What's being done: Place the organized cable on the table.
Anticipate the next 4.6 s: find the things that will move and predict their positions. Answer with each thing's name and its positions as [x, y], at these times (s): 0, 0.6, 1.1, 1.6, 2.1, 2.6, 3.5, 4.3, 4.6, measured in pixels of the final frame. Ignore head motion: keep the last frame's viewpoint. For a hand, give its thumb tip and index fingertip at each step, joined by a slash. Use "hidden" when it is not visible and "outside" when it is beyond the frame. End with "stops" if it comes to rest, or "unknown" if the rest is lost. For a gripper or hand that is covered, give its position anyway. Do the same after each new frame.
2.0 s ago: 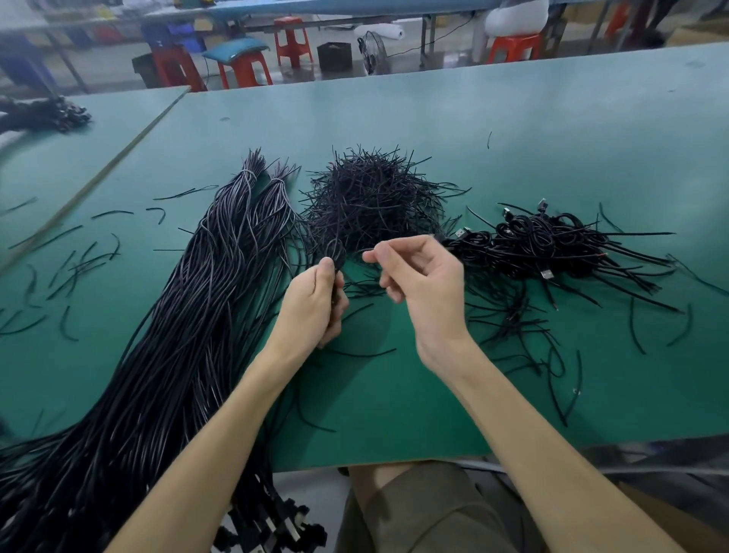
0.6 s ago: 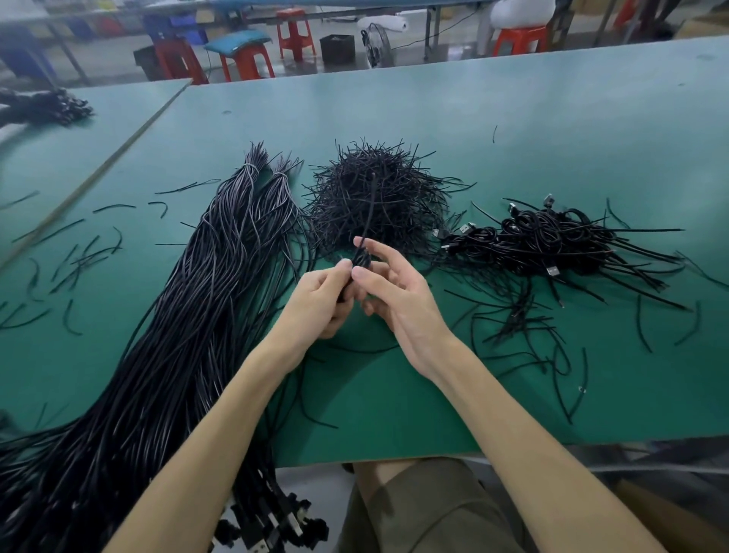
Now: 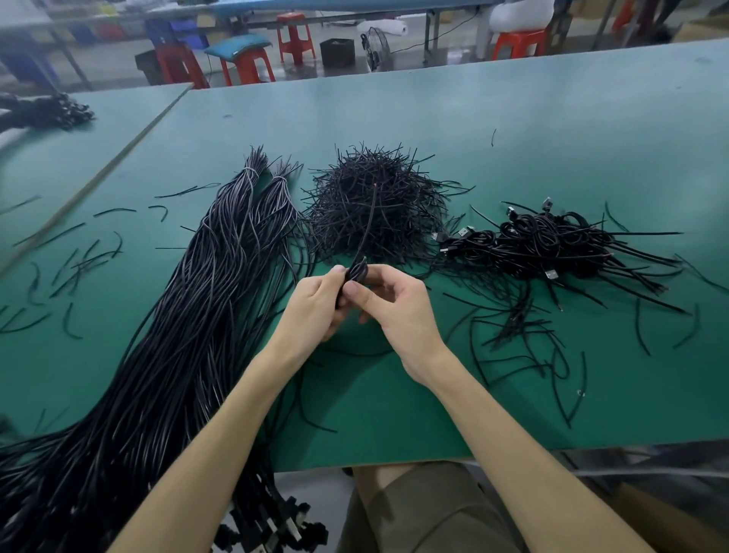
black USB cable: [352, 277] [346, 282] [355, 270] [358, 269] [351, 271] [356, 285] [358, 277] [345, 278] [372, 285]
left hand: [339, 265]/[336, 303] [334, 270]/[327, 309] [347, 257]/[346, 297] [351, 283]/[364, 266] [337, 271]/[352, 269] [350, 289]/[357, 288] [359, 276]/[360, 268] [344, 266]/[341, 266] [370, 284]/[369, 279]
right hand: [347, 285]/[347, 276] [352, 290]/[359, 306] [357, 282]/[351, 303] [359, 277]/[355, 301] [361, 278]/[359, 305] [367, 275]/[359, 298] [372, 273]/[365, 296] [353, 283]/[359, 282] [381, 297]/[376, 272]

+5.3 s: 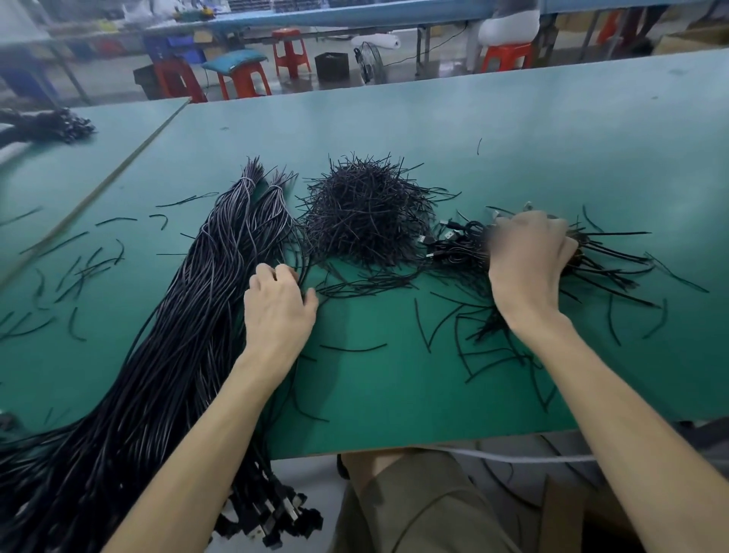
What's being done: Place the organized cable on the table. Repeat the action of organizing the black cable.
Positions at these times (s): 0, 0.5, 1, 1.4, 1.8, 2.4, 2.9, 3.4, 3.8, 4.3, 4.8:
black USB cable: hidden [278, 303] [320, 335] [371, 281] [369, 265] [363, 293] [341, 294] [361, 293] [312, 299] [330, 282] [348, 288]
left hand: [310, 285]/[288, 276] [281, 286]/[269, 304] [330, 311]/[325, 336] [339, 333]/[328, 371] [324, 191]/[346, 206] [353, 276]/[373, 296] [281, 230]/[315, 250] [365, 296]/[359, 335] [268, 230]/[275, 248] [312, 251]/[356, 254] [355, 286]/[359, 320]
right hand: [497, 241]/[505, 225] [403, 270]/[400, 253] [359, 335]/[313, 284] [439, 241]/[408, 229] [368, 293]/[362, 278] [388, 292]/[390, 292] [357, 326]/[366, 347] [375, 257]/[403, 308] [348, 290]/[381, 340] [347, 267]/[356, 314] [356, 266]/[375, 292]

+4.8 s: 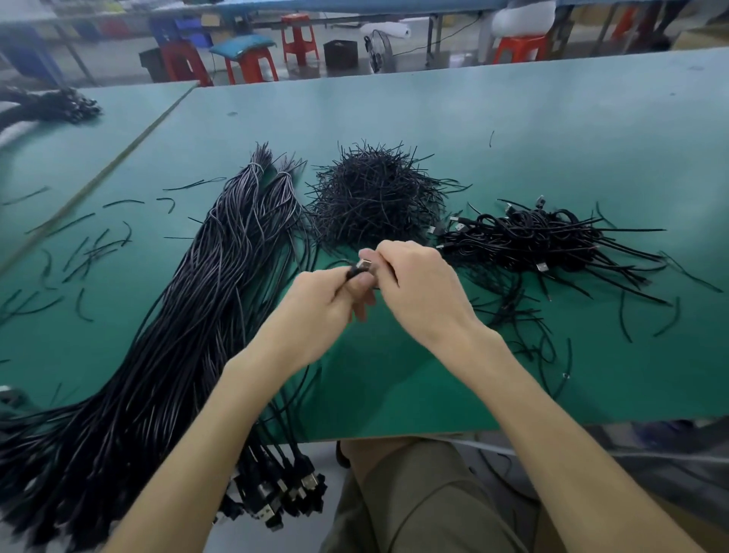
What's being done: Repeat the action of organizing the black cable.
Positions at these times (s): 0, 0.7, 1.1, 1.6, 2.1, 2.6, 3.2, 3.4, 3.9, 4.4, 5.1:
black USB cable: [359, 275] [336, 284] [345, 288] [359, 295] [360, 290] [359, 294] [348, 314] [365, 310] [319, 254] [328, 258] [361, 268]
black twist tie: hidden hidden hidden hidden hidden hidden hidden hidden hidden [393, 295] [365, 277]
left hand: [366, 273]/[369, 308] [303, 227]/[327, 243] [343, 266]/[361, 278] [357, 289]/[369, 304] [360, 277]/[370, 293] [358, 296]/[365, 292] [366, 314]/[361, 316] [367, 304]/[348, 332] [312, 246]/[325, 272] [319, 252]/[330, 276] [355, 267]/[355, 296]
right hand: [368, 253]/[386, 280] [337, 281]/[351, 286] [343, 304]/[344, 272] [360, 315]/[342, 281] [353, 303]/[346, 274] [359, 311]/[346, 287] [373, 322]/[360, 321] [377, 315]/[365, 309] [397, 279]/[397, 241] [404, 283]/[405, 288] [371, 274]/[378, 277]

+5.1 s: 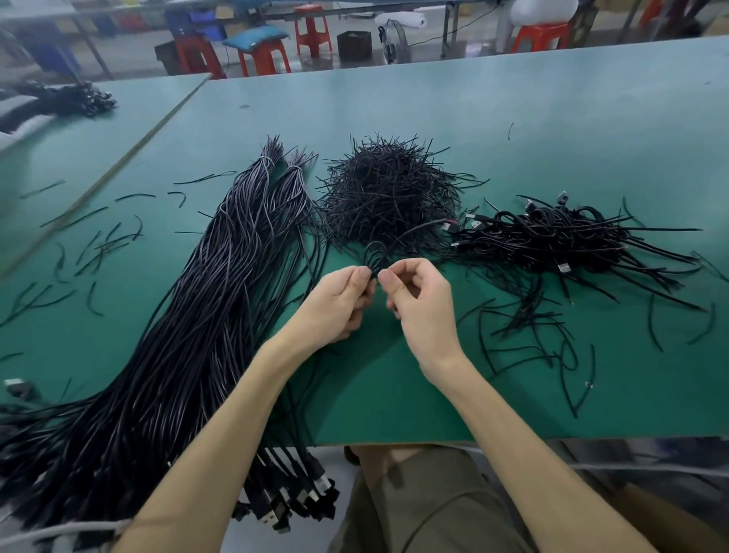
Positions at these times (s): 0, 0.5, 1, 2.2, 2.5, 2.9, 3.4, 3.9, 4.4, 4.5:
black USB cable: [371, 267] [371, 269] [361, 276] [361, 280] [357, 277] [370, 270] [367, 269] [353, 273] [370, 277] [368, 279]
black twist tie: [376, 276] [375, 275] [355, 284] hidden hidden hidden hidden hidden hidden hidden
left hand: [365, 266]/[365, 296] [360, 261]/[362, 296] [353, 265]/[346, 297] [345, 266]/[334, 299] [347, 252]/[346, 287] [370, 263]/[374, 279] [364, 271]/[367, 268] [347, 237]/[375, 270] [373, 264]/[378, 286] [374, 263]/[380, 294]
right hand: [382, 273]/[389, 277] [376, 275]/[388, 273] [357, 286]/[357, 265] [363, 290]/[367, 303] [363, 290]/[367, 309] [375, 279]/[377, 302] [373, 281]/[373, 300] [372, 282]/[375, 303] [382, 278]/[380, 299] [380, 279]/[378, 299]

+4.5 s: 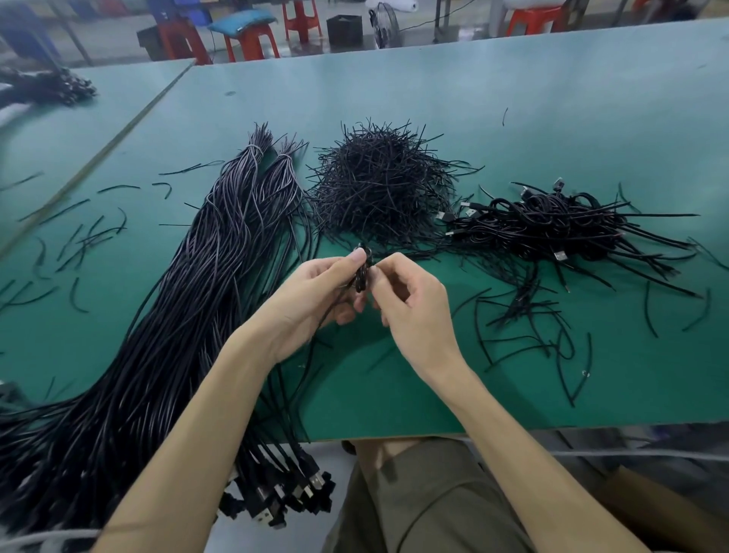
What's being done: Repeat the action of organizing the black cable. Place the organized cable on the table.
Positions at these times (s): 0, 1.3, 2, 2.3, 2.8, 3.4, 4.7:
left hand: [366, 253]/[373, 286] [354, 268]/[369, 252] [346, 239]/[358, 255] [355, 259]/[369, 258] [362, 281]/[371, 252] [348, 267]/[357, 267] [353, 266]/[362, 247]
right hand: [373, 271]/[372, 291] [368, 270]/[368, 292] [366, 274]/[365, 296] [371, 276]/[370, 297] [363, 283]/[365, 300] [366, 275]/[365, 295] [370, 272]/[371, 295]

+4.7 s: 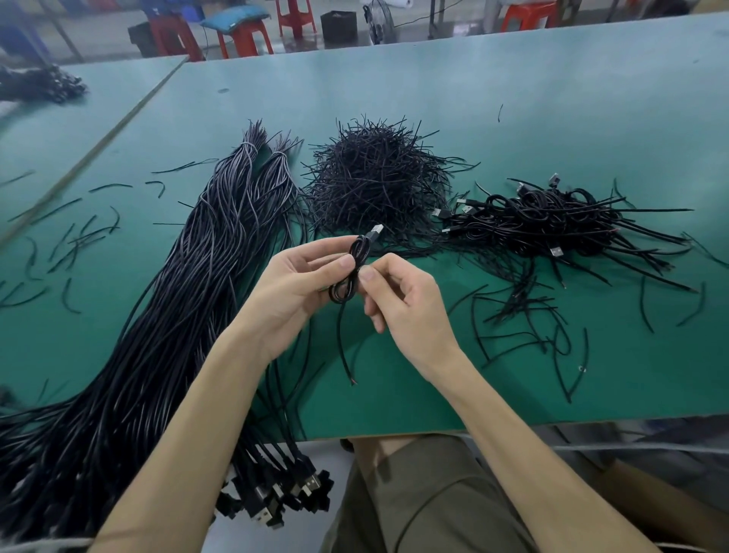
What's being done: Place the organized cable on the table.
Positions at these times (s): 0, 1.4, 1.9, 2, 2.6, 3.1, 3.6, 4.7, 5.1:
black twist tie: [354, 269] hidden hidden hidden hidden hidden [357, 270] [364, 267] [369, 269]
left hand: [349, 264]/[358, 244] [348, 260]/[355, 241] [356, 275]/[363, 257] [356, 280]/[360, 264] [352, 259]/[354, 247] [348, 264]/[354, 255] [342, 259]/[359, 258] [352, 255]/[361, 257] [364, 265]/[366, 260]
right hand: [367, 270]/[368, 293] [355, 275]/[359, 286] [369, 270]/[373, 288] [368, 270]/[372, 289] [367, 262]/[368, 275] [367, 276]/[367, 279] [369, 271]/[370, 278] [370, 271]/[372, 279] [366, 270]/[378, 286]

